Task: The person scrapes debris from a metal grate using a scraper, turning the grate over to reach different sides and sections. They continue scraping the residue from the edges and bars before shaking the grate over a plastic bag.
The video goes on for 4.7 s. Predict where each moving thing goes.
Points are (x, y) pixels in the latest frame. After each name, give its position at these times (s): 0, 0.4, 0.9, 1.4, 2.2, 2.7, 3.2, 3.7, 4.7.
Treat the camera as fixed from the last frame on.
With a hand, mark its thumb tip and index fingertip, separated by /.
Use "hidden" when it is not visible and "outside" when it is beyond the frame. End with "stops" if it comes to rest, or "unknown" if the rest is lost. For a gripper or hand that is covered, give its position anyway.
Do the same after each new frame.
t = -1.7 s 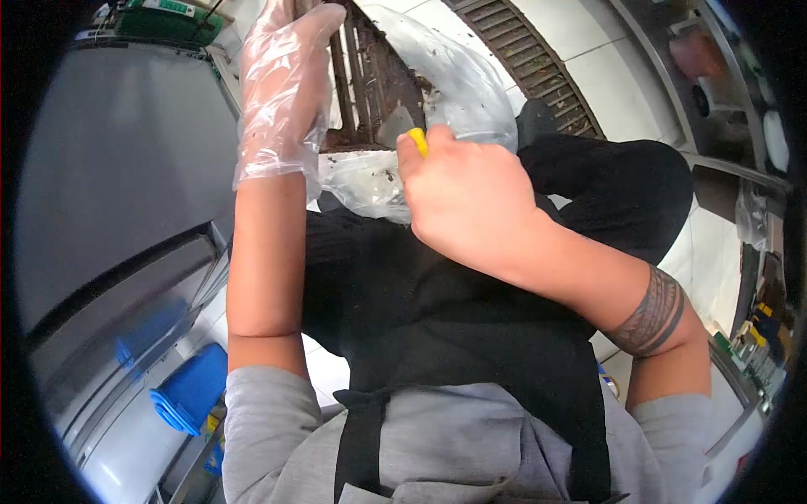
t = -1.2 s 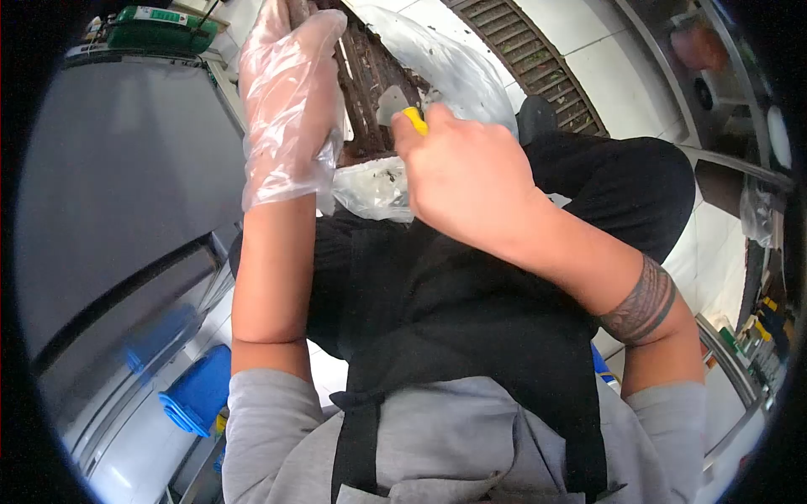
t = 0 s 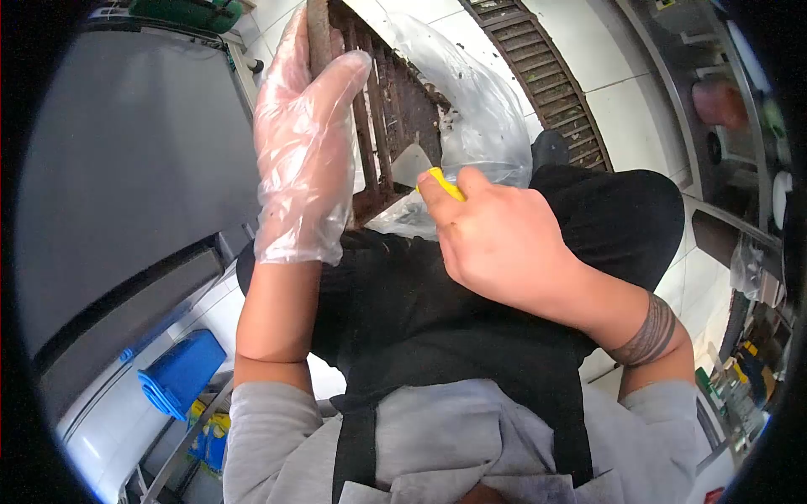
rusty metal grate: (387, 113) (397, 130) (401, 121) (400, 110) (398, 110) (389, 113) (386, 111) (378, 116) (377, 112)
yellow-handled scraper: (435, 176) (428, 158) (439, 157) (432, 141) (419, 84) (419, 87) (419, 61) (444, 102) (398, 158)
left hand: (366, 48)/(329, 7) (375, 63)/(345, 4) (382, 57)/(360, 5) (384, 54)/outside (384, 55)/outside (360, 64)/(329, 5) (342, 104)/(308, 11) (291, 48)/(300, 21) (374, 55)/outside
right hand: (451, 224)/(446, 187) (436, 209)/(450, 194) (443, 201)/(452, 180) (432, 173)/(439, 166) (432, 125)/(434, 110) (447, 105)/(440, 88) (441, 77)/(440, 69) (472, 112)/(471, 105) (448, 158)/(413, 124)

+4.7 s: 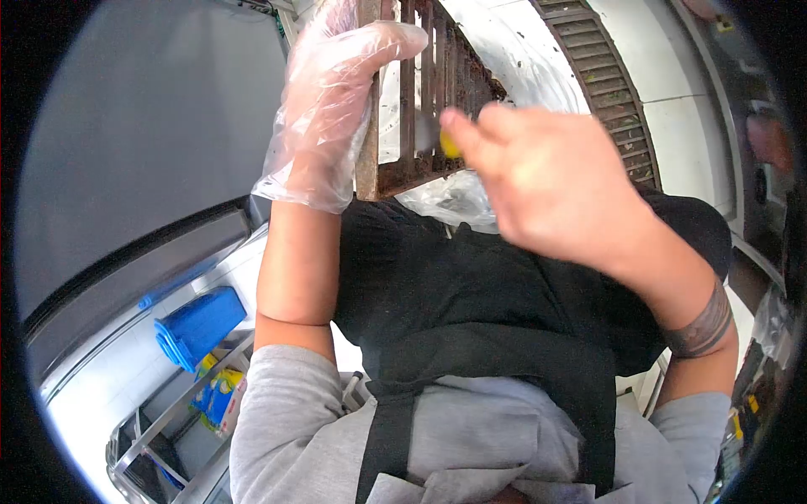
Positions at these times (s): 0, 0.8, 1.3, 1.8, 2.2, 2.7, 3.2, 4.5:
rusty metal grate: (431, 88) (395, 96) (425, 108) (404, 122) (408, 134) (424, 130) (421, 134) (425, 114)
yellow-handled scraper: (449, 142) (472, 28) (458, 60) (490, 28) (492, 52) (473, 96) (467, 102) (463, 137)
left hand: (432, 23)/outside (398, 27)/outside outside outside (437, 3)/outside (472, 2)/outside outside outside
right hand: (504, 151)/(469, 108) (491, 33)/(492, 13) (474, 73)/(485, 55) (538, 4)/outside (542, 6)/outside (523, 37)/(519, 33) (522, 29)/(522, 40) (519, 129)/(524, 126)

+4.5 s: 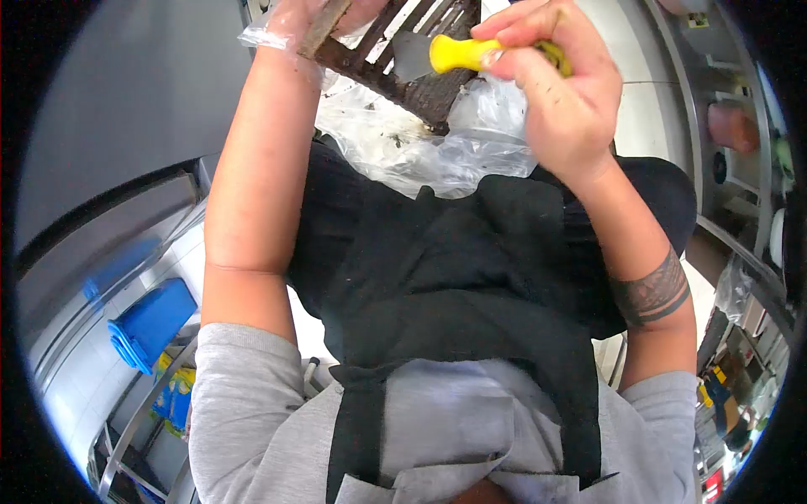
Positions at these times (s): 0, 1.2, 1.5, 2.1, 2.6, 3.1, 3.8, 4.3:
rusty metal grate: (410, 38) (406, 27) (404, 28) (400, 19) (420, 21) (428, 28) (414, 27) (410, 29)
yellow-handled scraper: (451, 54) (432, 49) (425, 74) (404, 82) (394, 79) (388, 77) (386, 78) (375, 76)
right hand: (508, 51)/(514, 46) (476, 55)/(476, 36) (461, 101)/(435, 59) (425, 109)/(413, 66) (407, 102)/(402, 62) (401, 104)/(397, 61) (397, 98)/(389, 62) (378, 94)/(378, 60)

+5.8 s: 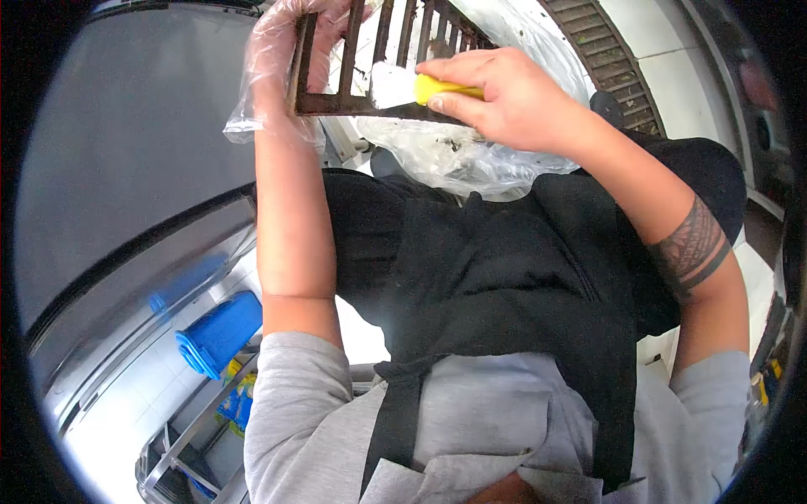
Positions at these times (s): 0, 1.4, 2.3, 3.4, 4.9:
rusty metal grate: (403, 44) (409, 48) (417, 41) (427, 22) (455, 32)
yellow-handled scraper: (426, 89) (423, 101) (455, 122) (459, 44) outside
right hand: (441, 92)/(424, 68) (432, 106)/(424, 93) (464, 122)/(465, 144) (463, 34)/(454, 62) (471, 3)/outside

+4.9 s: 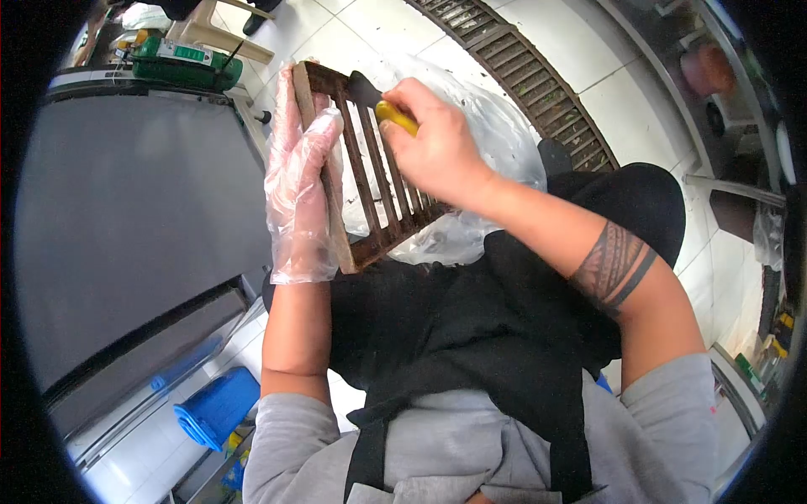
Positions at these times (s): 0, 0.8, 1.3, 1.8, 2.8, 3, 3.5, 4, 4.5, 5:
rusty metal grate: (376, 161) (343, 186) (329, 203) (326, 200) (347, 206) (342, 215) (333, 219) (344, 203) (338, 210) (342, 203)
yellow-handled scraper: (385, 110) (395, 215) (394, 259) (384, 256) (382, 258) (373, 224) (380, 255) (380, 237) (374, 202) (362, 178)
left hand: (329, 115)/(293, 68) (286, 118)/(278, 89) (253, 147)/(250, 121) (255, 179)/(252, 124) (269, 167)/(260, 121) (271, 171)/(262, 126) (267, 186)/(257, 137) (269, 175)/(261, 115) (278, 181)/(269, 120) (283, 183)/(269, 130)
right hand: (394, 117)/(396, 101) (408, 231)/(396, 210) (409, 275)/(394, 252) (401, 266)/(386, 248) (392, 263)/(384, 248) (384, 238)/(378, 222) (389, 257)/(380, 242) (390, 245)/(383, 233) (382, 205)/(378, 192) (368, 179)/(366, 166)

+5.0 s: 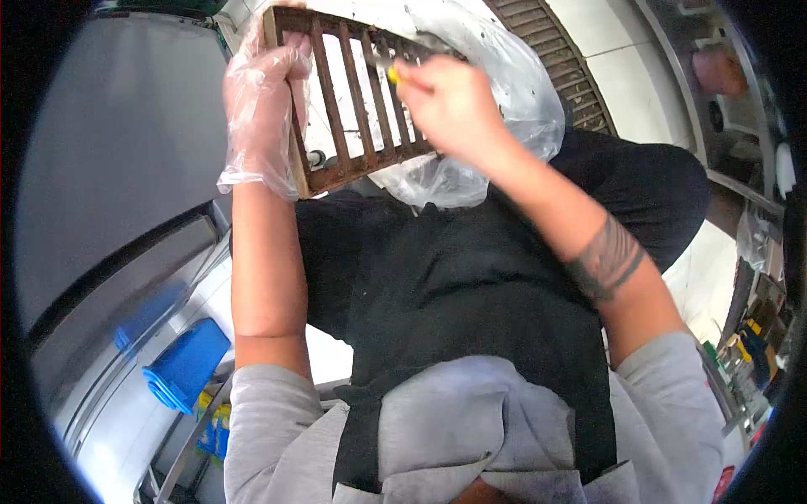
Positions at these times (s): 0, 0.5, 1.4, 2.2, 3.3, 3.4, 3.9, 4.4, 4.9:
rusty metal grate: (368, 94) (372, 99) (364, 105) (356, 79) (372, 80) (372, 76) (381, 73) (384, 76) (381, 71)
yellow-handled scraper: (392, 73) (413, 43) (444, 155) (422, 56) (425, 51) (421, 57) (423, 76) (454, 39) (420, 81)
left hand: (299, 58)/(290, 4) (295, 69)/(286, 14) (319, 32)/outside outside outside outside outside outside outside
right hand: (401, 74)/(397, 61) (418, 48)/(415, 37) (457, 160)/(444, 137) (463, 67)/(452, 54) (444, 16)/(451, 16) (438, 21)/(449, 22) (443, 44)/(448, 41) (478, 18)/(483, 19) (438, 54)/(442, 54)

